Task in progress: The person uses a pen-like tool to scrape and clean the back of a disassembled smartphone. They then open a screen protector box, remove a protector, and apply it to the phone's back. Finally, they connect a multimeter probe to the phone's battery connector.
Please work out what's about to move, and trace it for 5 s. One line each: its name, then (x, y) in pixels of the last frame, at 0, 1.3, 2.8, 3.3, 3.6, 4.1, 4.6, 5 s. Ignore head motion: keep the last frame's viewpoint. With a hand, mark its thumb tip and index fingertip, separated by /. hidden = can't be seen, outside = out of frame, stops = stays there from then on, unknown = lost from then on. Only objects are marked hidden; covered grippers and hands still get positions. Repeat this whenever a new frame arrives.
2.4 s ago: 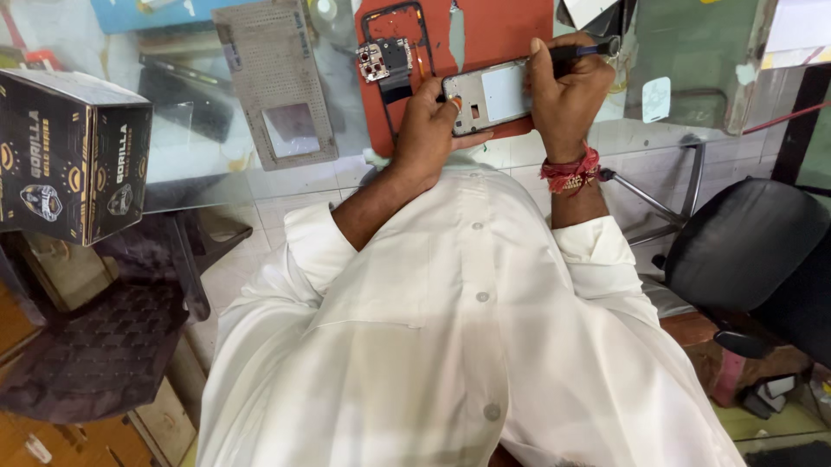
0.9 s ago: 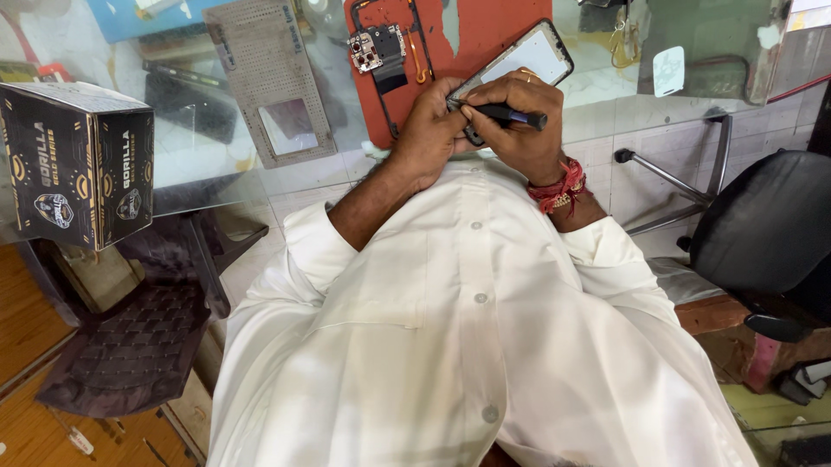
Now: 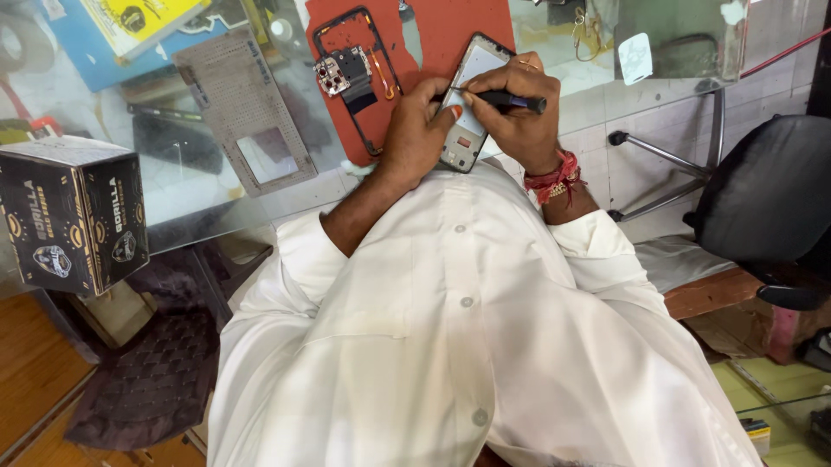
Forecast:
black precision screwdriver: (501, 97) (503, 82) (523, 60) (513, 88) (516, 79) (524, 85) (544, 79) (513, 107)
left hand: (456, 110)/(458, 94) (459, 118)/(459, 89) (456, 118)/(458, 70) (457, 118)/(459, 70) (456, 119)/(459, 71) (457, 118)/(461, 71) (442, 111)/(440, 95) (439, 108)/(431, 108)
right hand: (466, 97)/(473, 93) (468, 88)/(481, 84) (487, 55)/(497, 52) (473, 80)/(486, 77) (484, 63)/(495, 65) (501, 60)/(509, 64) (504, 66)/(521, 58) (492, 88)/(501, 78)

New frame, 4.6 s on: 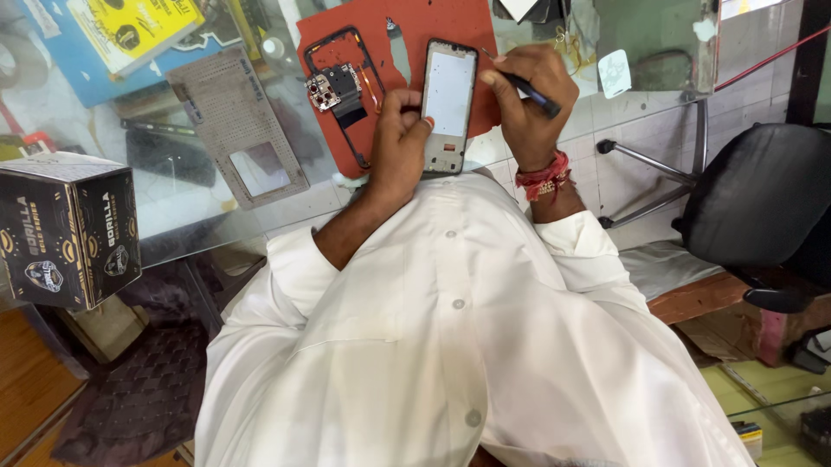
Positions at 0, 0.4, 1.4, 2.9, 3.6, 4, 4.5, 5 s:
black precision screwdriver: (522, 84) (494, 112) (466, 83) (473, 104) (463, 97) (471, 87) (486, 67) (458, 47)
left hand: (427, 119)/(425, 103) (424, 116)/(416, 116) (430, 99)/(423, 78) (431, 101)/(429, 75) (433, 104)/(427, 83) (433, 101)/(426, 81) (441, 110)/(438, 63) (431, 117)/(438, 73)
right hand: (483, 73)/(499, 66) (473, 95)/(482, 85) (444, 74)/(453, 65) (447, 101)/(456, 96) (438, 78)/(450, 74) (448, 76)/(461, 71) (454, 65)/(461, 67) (431, 54)/(442, 65)

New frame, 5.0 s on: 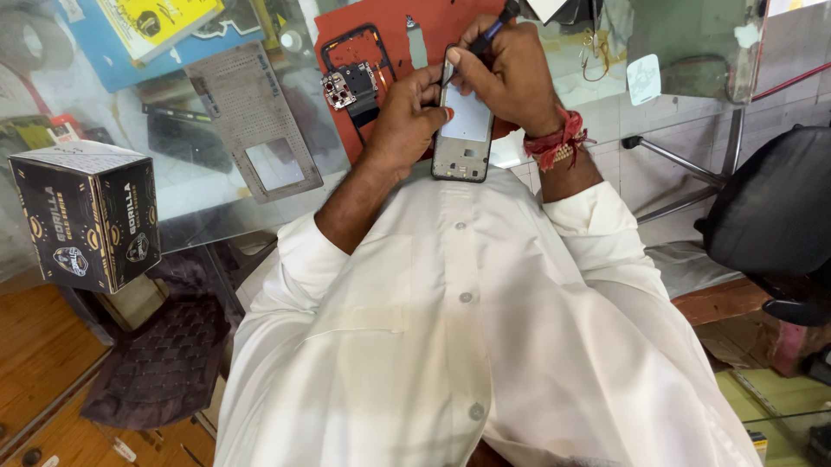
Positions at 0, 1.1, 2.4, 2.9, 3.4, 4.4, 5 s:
disassembled smartphone chassis: (465, 115) (466, 111) (465, 102) (481, 31) (443, 61) (213, 67) (303, 117)
black precision screwdriver: (480, 44) (499, 36) (560, 41) (490, 117) (474, 116) (430, 171) (474, 80)
left hand: (448, 114)/(457, 68) (450, 114)/(458, 69) (447, 99)/(446, 56) (372, 54)/(365, 28) (348, 96)/(336, 59) (129, 112)/outside (205, 107)/(298, 47)
right hand: (452, 50)/(462, 61) (470, 21)/(480, 48) (558, 24)/(544, 34) (508, 98)/(497, 70) (477, 101)/(476, 100) (432, 142)/(415, 129) (453, 75)/(478, 44)

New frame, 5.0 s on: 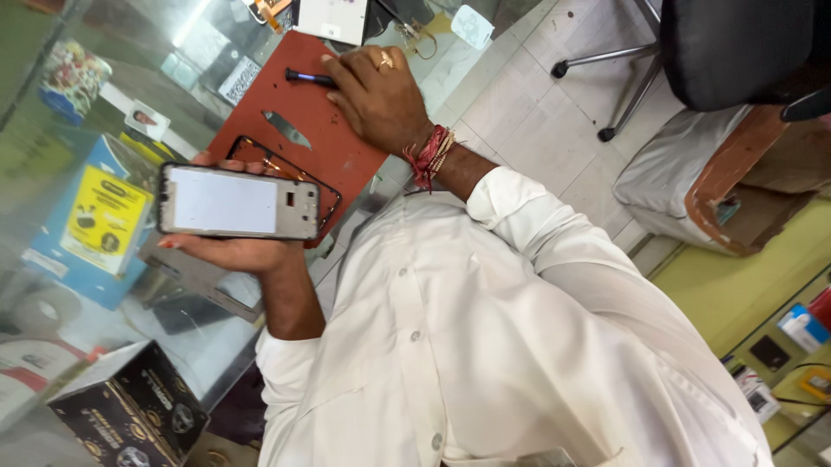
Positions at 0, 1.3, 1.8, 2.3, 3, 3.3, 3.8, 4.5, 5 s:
disassembled smartphone chassis: (239, 204) outside (574, 12) (426, 143) (473, 143) (480, 208) (471, 229) (465, 185) (433, 153)
black precision screwdriver: (325, 80) hidden (394, 144) stops
blue-handled small brush: hidden hidden hidden hidden hidden outside (604, 93) (562, 129) (414, 187)
left hand: (160, 245)/(200, 156) (782, 64)/outside (468, 42)/outside (383, 182)/(407, 110) (441, 194)/(454, 125) (452, 258)/(452, 185) (425, 264)/(441, 194) (416, 223)/(417, 161) (369, 169)/(387, 130)
right hand: (333, 96)/(331, 60) (739, 12)/(748, 16) outside unknown

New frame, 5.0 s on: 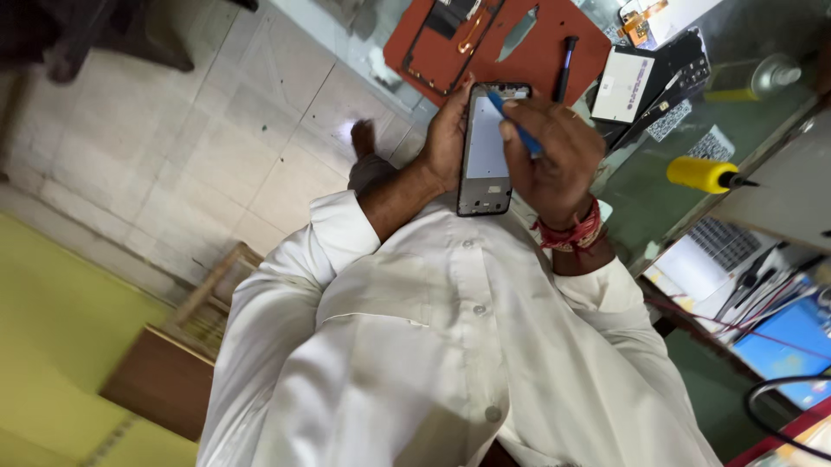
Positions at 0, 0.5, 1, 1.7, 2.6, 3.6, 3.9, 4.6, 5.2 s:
disassembled smartphone chassis: (491, 148) (485, 128) (493, 79) (477, 92) (480, 136) (477, 136) (482, 138) (485, 131) (474, 117)
blue-handled small brush: (514, 123) (484, 145) (576, 162) (534, 171) (504, 204) (603, 120) (572, 129) (565, 129) (552, 172)
left hand: (465, 76)/(513, 92) (476, 44)/(532, 86) outside/(533, 39) (446, 11)/(520, 38) (477, 58)/(522, 97) (473, 61)/(521, 92) (478, 62)/(524, 95) (475, 57)/(524, 85) (442, 40)/(509, 64)
right hand: (506, 124)/(510, 110) (476, 156)/(482, 140) (540, 155)/(545, 163) (516, 172)/(520, 176) (486, 221)/(492, 212) (582, 113)/(578, 118) (554, 123)/(554, 131) (544, 130)/(548, 132) (530, 165)/(534, 175)

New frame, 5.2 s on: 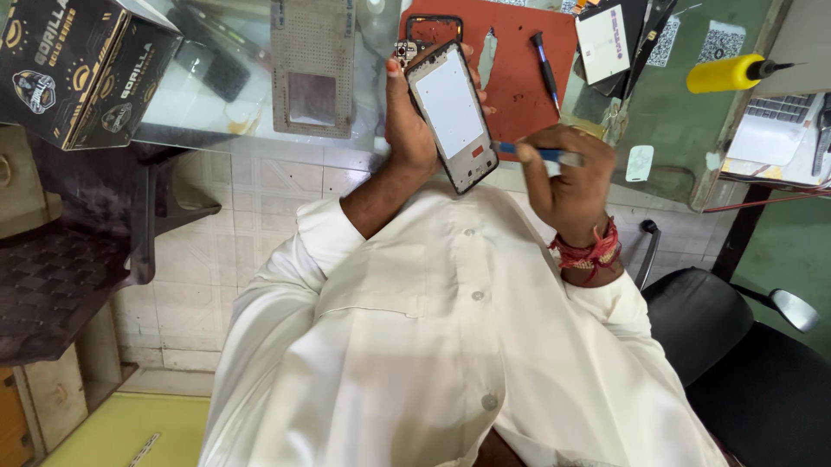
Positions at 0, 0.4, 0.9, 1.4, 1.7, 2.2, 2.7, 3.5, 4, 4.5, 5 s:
disassembled smartphone chassis: (452, 117) (465, 133) (468, 135) (453, 117) (465, 121) (478, 114) (499, 106) stops
black precision screwdriver: (547, 73) (547, 73) (547, 73) (547, 73) (547, 73) (565, 52) (482, 107) (481, 112) (483, 114) (489, 99) (505, 112)
blue-handled small brush: (535, 153) (518, 105) (528, 118) (626, 96) (611, 86) stops
left hand: (389, 62)/(464, 51) (417, 70)/(472, 69) (427, 73)/(483, 76) (402, 65)/(453, 54) (433, 79)/(454, 59) (432, 96)/(435, 77) (451, 110)/(451, 77) stops
right hand: (523, 143)/(532, 150) (500, 102)/(512, 100) (507, 113)/(518, 117) (610, 133)/(606, 109) (578, 112)/(597, 90) (541, 67)/(557, 64) (469, 122)/(468, 104) (471, 125)/(474, 112) (476, 121)/(478, 111) (480, 109)/(487, 104) (499, 114)/(502, 112)

